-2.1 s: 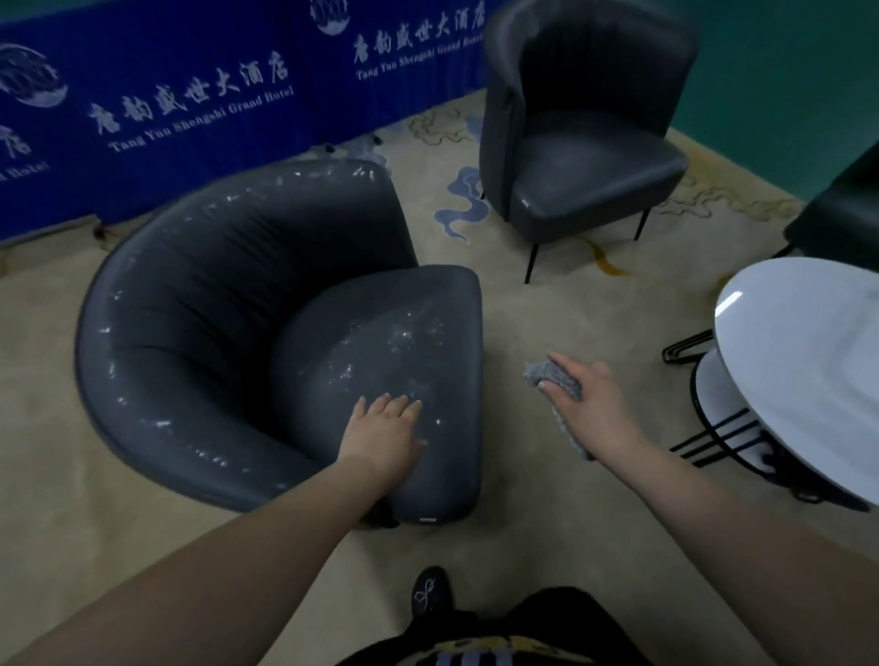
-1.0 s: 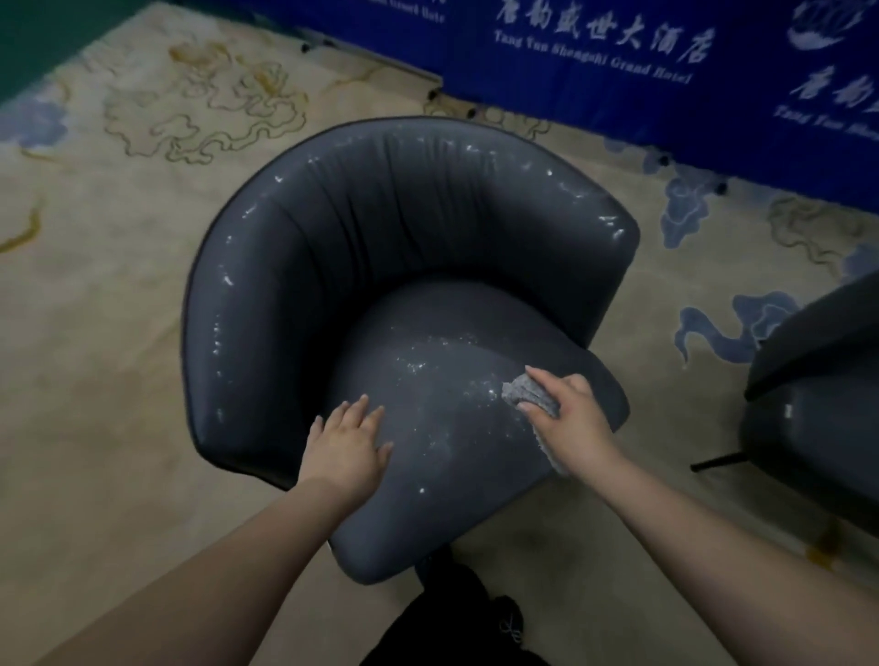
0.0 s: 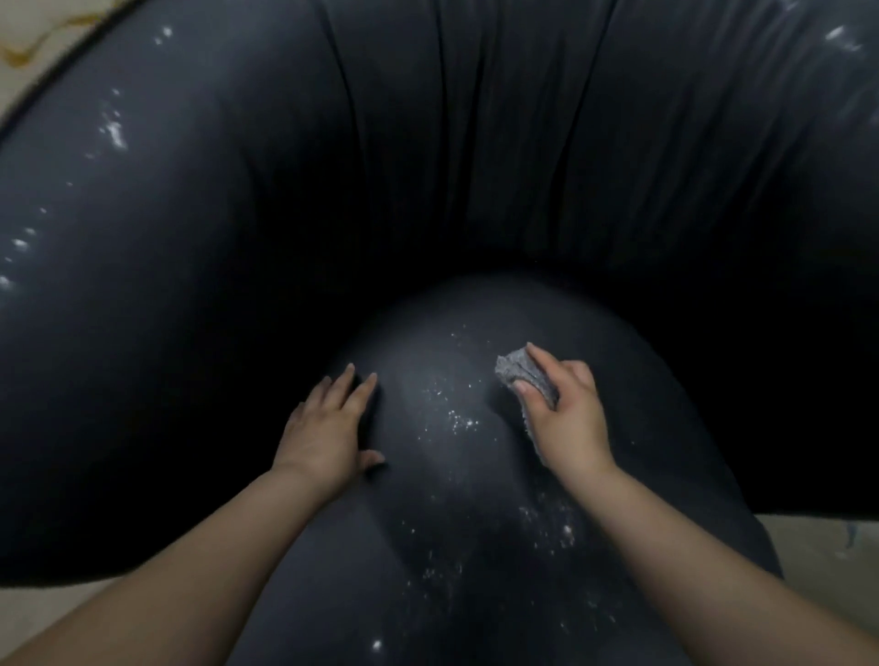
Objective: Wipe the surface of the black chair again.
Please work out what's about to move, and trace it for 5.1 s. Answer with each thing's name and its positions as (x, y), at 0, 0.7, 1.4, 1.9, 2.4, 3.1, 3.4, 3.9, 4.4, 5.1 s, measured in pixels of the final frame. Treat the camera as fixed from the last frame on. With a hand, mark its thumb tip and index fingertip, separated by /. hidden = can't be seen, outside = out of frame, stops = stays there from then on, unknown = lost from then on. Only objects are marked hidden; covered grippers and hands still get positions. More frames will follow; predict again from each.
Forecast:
small gray cleaning cloth: (523, 376) (458, 349) (463, 358) (462, 359) (470, 381) (469, 378) (459, 373) (489, 359) (496, 326) (484, 317)
left hand: (386, 452)/(369, 365) (392, 442)/(387, 339) (391, 441)/(385, 339) (456, 360)/(436, 349) (444, 363)/(446, 370) (457, 356)/(457, 356) (455, 352)/(442, 350) (428, 373)/(451, 348) (378, 379)/(393, 361) (391, 413)/(385, 358)
right hand: (519, 380)/(530, 344) (465, 359)/(457, 329) (465, 351)/(471, 316) (464, 360)/(483, 332) (489, 364)/(484, 347) (500, 354)/(496, 339) (493, 354)/(491, 340) (500, 348)/(488, 326) (488, 346)/(490, 308) (477, 332)/(477, 304)

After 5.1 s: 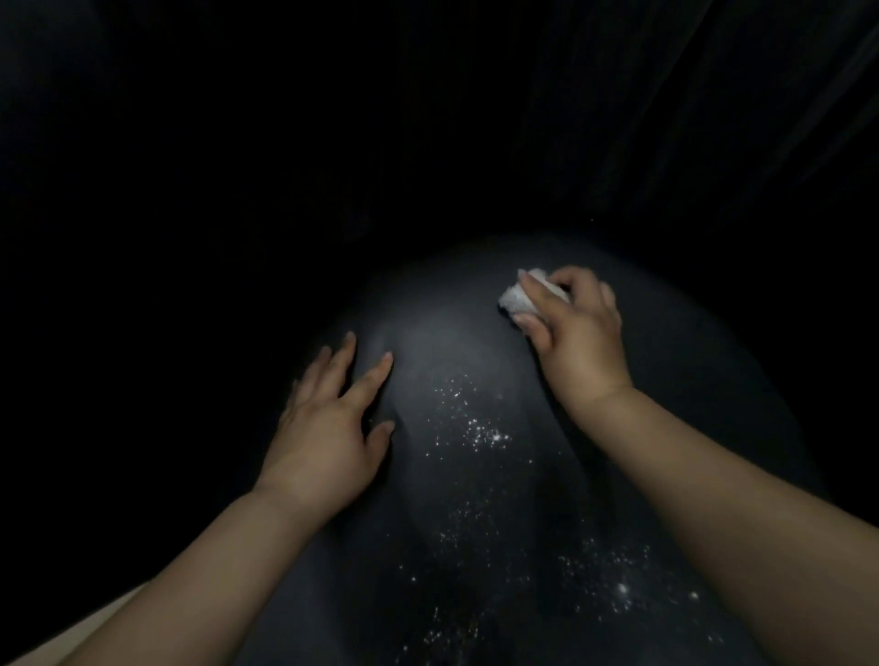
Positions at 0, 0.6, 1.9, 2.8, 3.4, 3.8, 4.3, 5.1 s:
small gray cleaning cloth: (529, 295) (463, 363) (434, 426) (485, 454) (535, 449) (574, 406) (611, 417) (632, 498)
left hand: (393, 422)/(388, 346) (387, 430)/(384, 350) (353, 507)/(321, 404) (399, 516)/(365, 418) (486, 474)/(472, 394) (537, 493)/(506, 371) stops
right hand: (518, 315)/(519, 276) (462, 388)/(454, 345) (428, 450)/(419, 405) (483, 472)/(468, 433) (533, 469)/(526, 427) (571, 426)/(570, 385) (604, 437)/(603, 397) (621, 519)/(625, 474)

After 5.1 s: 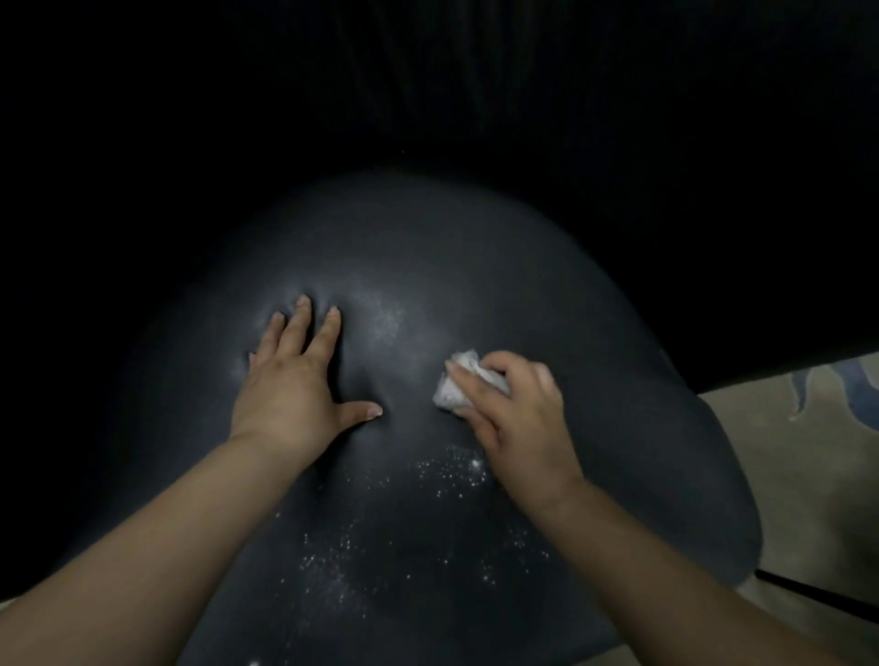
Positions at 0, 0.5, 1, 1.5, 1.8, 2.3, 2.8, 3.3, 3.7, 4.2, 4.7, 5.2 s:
small gray cleaning cloth: (464, 383) (453, 393) (451, 421) (398, 446) (308, 418) (290, 428) (313, 408) (311, 276) (217, 308) (242, 429) (172, 420) (56, 445)
left hand: (382, 405)/(328, 299) (346, 411)/(323, 329) (243, 489)/(245, 417) (229, 578)/(205, 489) (231, 581)/(203, 486) (206, 600)/(165, 503) (210, 566)/(158, 466) (222, 545)/(175, 437) (212, 546)/(165, 446) (187, 574)/(130, 480) (185, 618)/(132, 530) (161, 649)/(104, 566)
right hand: (461, 406)/(452, 363) (451, 417)/(445, 375) (446, 440)/(441, 401) (394, 469)/(383, 429) (308, 441)/(291, 404) (291, 452)/(272, 415) (314, 426)/(297, 387) (308, 289)/(301, 250) (218, 322)/(194, 288) (244, 445)/(226, 419) (179, 434)/(150, 400) (54, 441)/(31, 408)

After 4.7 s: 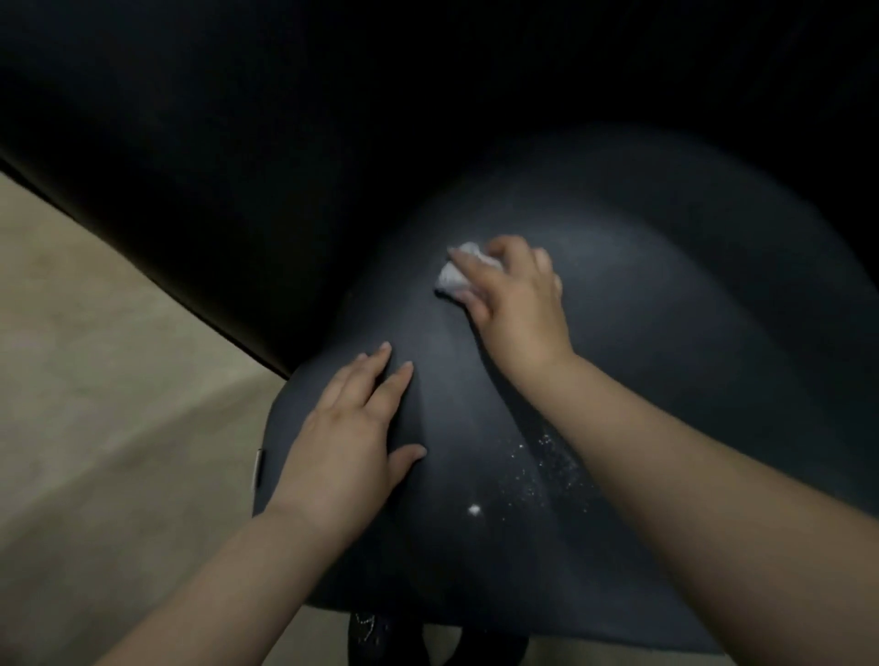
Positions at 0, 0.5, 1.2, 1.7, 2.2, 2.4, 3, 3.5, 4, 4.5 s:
small gray cleaning cloth: (464, 272) (358, 258) (459, 343) (564, 393) (559, 439) (473, 435) (517, 414) (440, 439) (353, 471) (363, 482)
left hand: (429, 443)/(410, 349) (404, 460)/(387, 367) (406, 490)/(380, 391) (423, 537)/(402, 417) (421, 556)/(404, 429) (421, 553)/(406, 428) (382, 555)/(366, 433) (339, 557)/(298, 439) (333, 559)/(275, 438) (303, 579)/(260, 448)
right hand: (463, 287)/(456, 247) (363, 252)/(354, 219) (459, 362)/(452, 333) (554, 413)/(560, 377) (546, 464)/(553, 423) (469, 460)/(466, 419) (503, 437)/(525, 393) (432, 467)/(435, 424) (359, 498)/(341, 456) (373, 506)/(347, 474)

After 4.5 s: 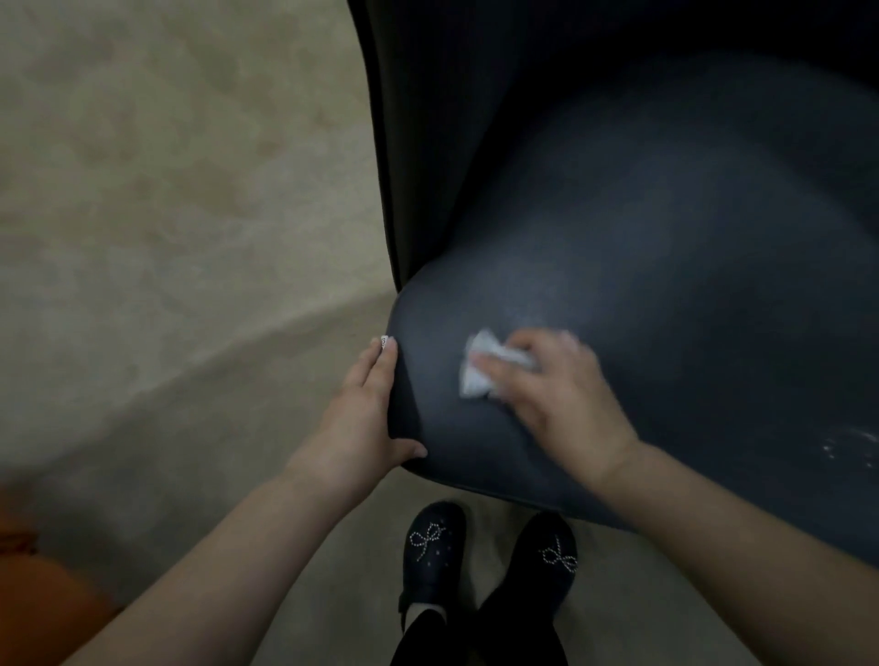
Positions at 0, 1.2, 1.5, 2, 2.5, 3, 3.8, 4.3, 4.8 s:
small gray cleaning cloth: (490, 365) (793, 373) (834, 414) outside outside outside outside outside outside
left hand: (424, 449)/(389, 330) (711, 442)/(734, 326) (781, 448)/(818, 329) (834, 444)/outside (828, 445)/outside (854, 427)/outside outside outside (863, 334)/(860, 275)
right hand: (497, 389)/(477, 355) (782, 395)/(800, 357) (817, 433)/(837, 396) outside outside outside outside outside outside

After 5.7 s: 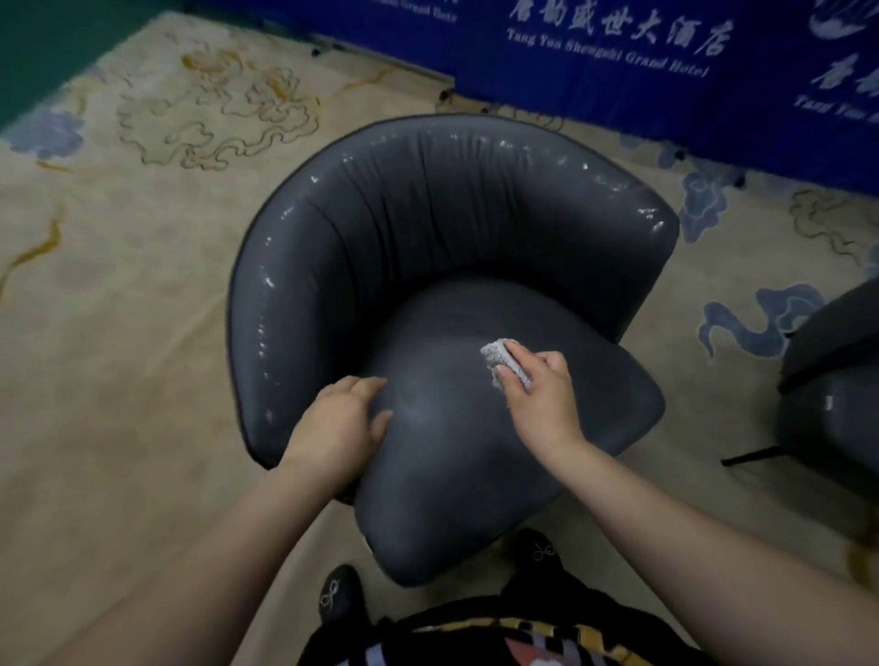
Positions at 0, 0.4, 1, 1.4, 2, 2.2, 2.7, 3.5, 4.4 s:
small gray cleaning cloth: (504, 363) (425, 388) (323, 377) (282, 384) (291, 368) (276, 354) (297, 334) (260, 301) (279, 255)
left hand: (388, 408)/(380, 374) (268, 399)/(282, 362) (234, 380)/(235, 342) (234, 382)/(245, 332) (235, 391)/(244, 338) (236, 365)/(241, 316) (240, 358)/(244, 287) (240, 324)/(241, 254) (241, 278)/(256, 211)
right hand: (502, 367)/(505, 340) (421, 390)/(435, 363) (318, 378)/(332, 356) (280, 388)/(289, 361) (287, 372)/(302, 349) (271, 358)/(281, 333) (291, 338)/(306, 316) (258, 307)/(267, 278) (275, 260)/(283, 232)

